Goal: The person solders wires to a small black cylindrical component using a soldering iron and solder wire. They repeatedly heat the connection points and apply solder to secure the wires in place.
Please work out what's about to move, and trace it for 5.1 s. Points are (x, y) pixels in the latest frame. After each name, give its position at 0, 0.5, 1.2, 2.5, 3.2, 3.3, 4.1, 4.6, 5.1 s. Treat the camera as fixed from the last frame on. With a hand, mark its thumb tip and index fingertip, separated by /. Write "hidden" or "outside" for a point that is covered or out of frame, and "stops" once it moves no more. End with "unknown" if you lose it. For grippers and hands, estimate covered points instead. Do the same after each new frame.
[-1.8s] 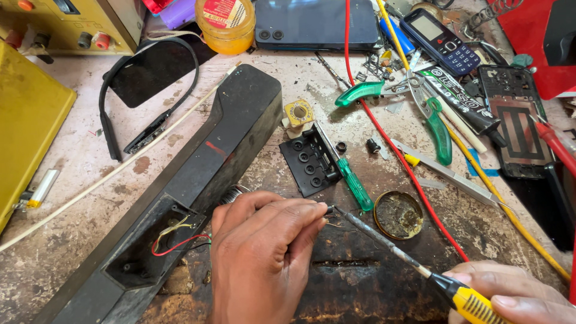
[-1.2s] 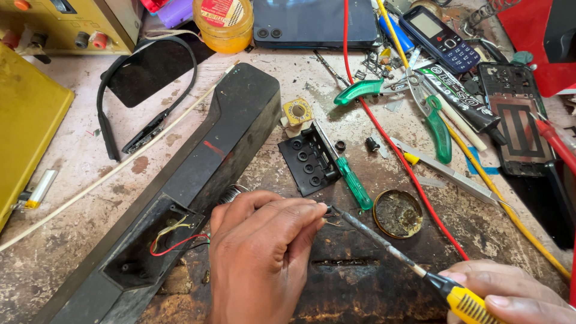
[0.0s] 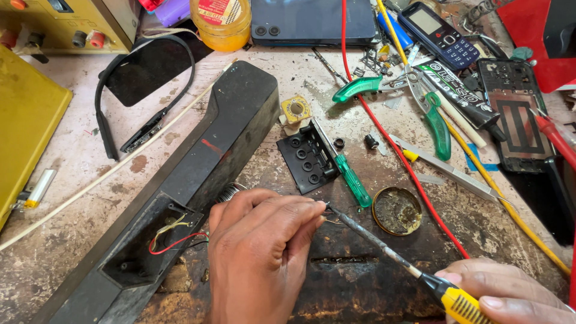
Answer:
yellow soldering iron: (434, 284) (468, 259) (446, 247) (480, 277) (485, 270) (488, 257) (492, 227) (463, 218) (497, 227)
small black cylindrical connector: (325, 206) (325, 208) (327, 216) (333, 222) (350, 224) hidden hidden hidden hidden
left hand: (319, 223)/(315, 205) (321, 222)/(313, 206) (324, 230)/(316, 210) (332, 231)/(329, 218) (346, 226)/(350, 210) (355, 243)/(353, 225) (378, 252)/(366, 218) (398, 238)/(400, 168) (402, 238)/(409, 178)
right hand: outside/(495, 304) (523, 294)/(470, 284) (458, 275)/(460, 239) (512, 306)/(517, 283) (521, 309)/(520, 273) (533, 322)/(530, 273) (433, 278)/(482, 273) (447, 285)/(453, 261) (451, 285)/(466, 262)

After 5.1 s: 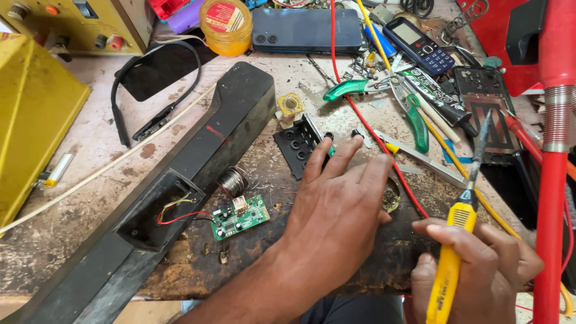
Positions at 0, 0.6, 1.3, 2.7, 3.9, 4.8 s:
yellow soldering iron: (466, 200) (448, 144) (448, 160) (422, 169) (496, 122) (433, 133)
small black cylindrical connector: hidden (333, 194) (333, 194) hidden (397, 187) (345, 198)
short thin copper wire: hidden hidden hidden (353, 221) (316, 193) (336, 214)
left hand: (384, 210)/(389, 155) (287, 182)/(285, 158) (267, 212)/(265, 201) (358, 252)/(339, 193) (303, 199)/(295, 192) (321, 221)/(317, 209)
right hand: (429, 255)/(440, 231) (372, 206)/(410, 165) (388, 208)/(421, 192) (390, 227)/(434, 210) (399, 199)/(443, 143) (365, 198)/(420, 154)

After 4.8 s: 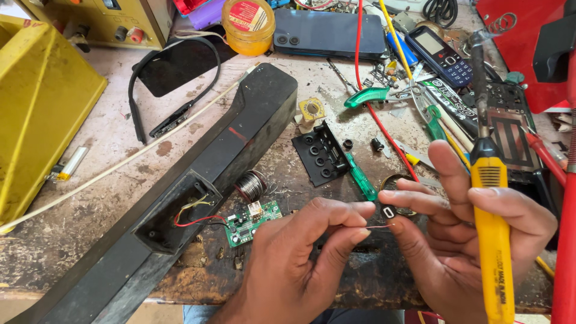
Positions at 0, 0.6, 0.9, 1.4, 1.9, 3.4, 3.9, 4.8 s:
yellow soldering iron: (486, 151) (471, 151) (417, 156) (431, 161) (450, 171) (388, 155) (444, 153) (436, 161)
small black cylindrical connector: (388, 212) (383, 212) (357, 210) (353, 213) (354, 212) (350, 211) (370, 217) (373, 219)
short thin copper wire: (376, 227) (377, 231) (348, 202) (354, 203) (367, 232) (345, 232) (368, 243) (372, 242)
left hand: (360, 233)/(356, 220) (364, 236)/(359, 220) (337, 207)/(331, 198) (342, 207)/(335, 203) (354, 244)/(347, 234) (334, 237)/(327, 230) (356, 244)/(350, 239) (360, 242)/(353, 242)
right hand: (404, 212)/(471, 172) (397, 224)/(457, 188) (362, 225)/(400, 187) (370, 218)/(412, 188) (383, 247)/(429, 203) (361, 221)/(377, 191) (379, 229)/(436, 190) (383, 235)/(433, 194)

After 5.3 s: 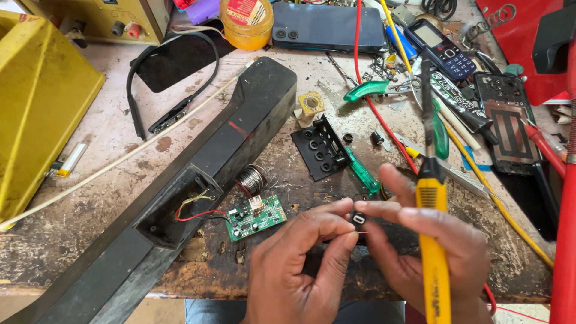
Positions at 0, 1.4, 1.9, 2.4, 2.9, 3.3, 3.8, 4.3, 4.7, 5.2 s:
yellow soldering iron: (430, 171) (383, 154) (443, 178) (411, 206) (419, 170) (495, 205) (527, 249) (488, 295) (478, 291) (477, 295)
small black cylindrical connector: (358, 219) hidden (360, 210) (360, 210) (357, 208) hidden hidden hidden hidden (350, 201)
left hand: (350, 235)/(343, 228) (336, 238)/(336, 226) (348, 242)/(343, 231) (359, 277)/(365, 263) (351, 244)/(349, 228) (359, 245)/(354, 237) (359, 242)/(348, 242) (357, 242)/(344, 244) (352, 234)/(346, 231) (343, 228)/(338, 231)
right hand: (369, 234)/(397, 212) (364, 210)/(370, 182) (389, 238)/(420, 209) (395, 268)/(417, 256) (389, 224)/(408, 210) (477, 249)/(486, 230) (545, 282)/(552, 242) (536, 319)/(520, 279) (524, 317)/(516, 280) (503, 297)/(472, 289)

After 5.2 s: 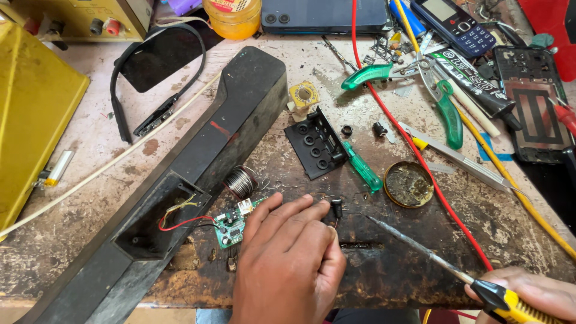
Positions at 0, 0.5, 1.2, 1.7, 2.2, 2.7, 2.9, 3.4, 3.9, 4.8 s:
yellow soldering iron: (487, 292) (468, 287) (457, 279) (455, 277) (453, 277) (453, 277) (453, 276) (454, 276) (467, 281) (364, 155)
left hand: (331, 236)/(324, 240) (332, 237)/(326, 241) (331, 242)/(328, 237) (333, 245)/(330, 235) (336, 248)/(332, 240) (335, 244)/(332, 236) (337, 244)/(333, 236) (336, 244)/(333, 236) (337, 243)/(334, 235) (333, 239)/(330, 226)
right hand: (515, 294)/(482, 285) (514, 303)/(516, 277) (509, 303)/(500, 275) (508, 293)/(500, 269) (502, 301)/(492, 271) (506, 301)/(491, 277) (507, 297)/(497, 273) (505, 302)/(490, 276) (514, 304)/(520, 293) (361, 234)/(349, 201)

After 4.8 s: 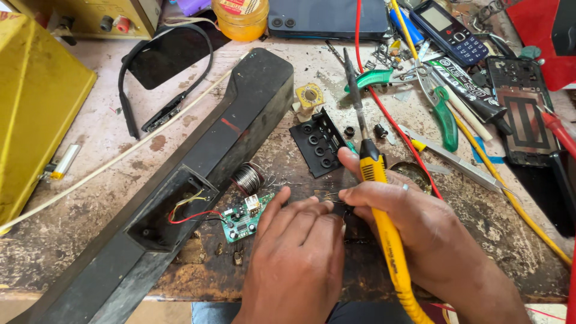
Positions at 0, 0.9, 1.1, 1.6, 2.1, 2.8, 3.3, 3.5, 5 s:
yellow soldering iron: (369, 150) (406, 153) (400, 158) (401, 159) (413, 162) (431, 152) (433, 150) (437, 149) (468, 182)
small black cylindrical connector: (347, 207) (365, 217) (366, 217) (365, 217) (364, 222) (364, 222) (364, 222) (364, 222) hidden
left hand: (338, 231)/(335, 218) (325, 230)/(329, 221) (336, 239)/(311, 195) (308, 212)/(309, 206) (322, 216)/(318, 213) (311, 206)/(311, 205) (328, 205)/(322, 207) (324, 202)/(322, 199) (359, 261)/(367, 245)
right hand: (365, 226)/(354, 194) (373, 228)/(396, 197) (370, 225)/(390, 196) (372, 228)/(388, 193) (374, 231)/(398, 195) (380, 218)/(413, 186) (384, 217)/(414, 186) (385, 214)/(417, 183) (402, 268)/(465, 226)

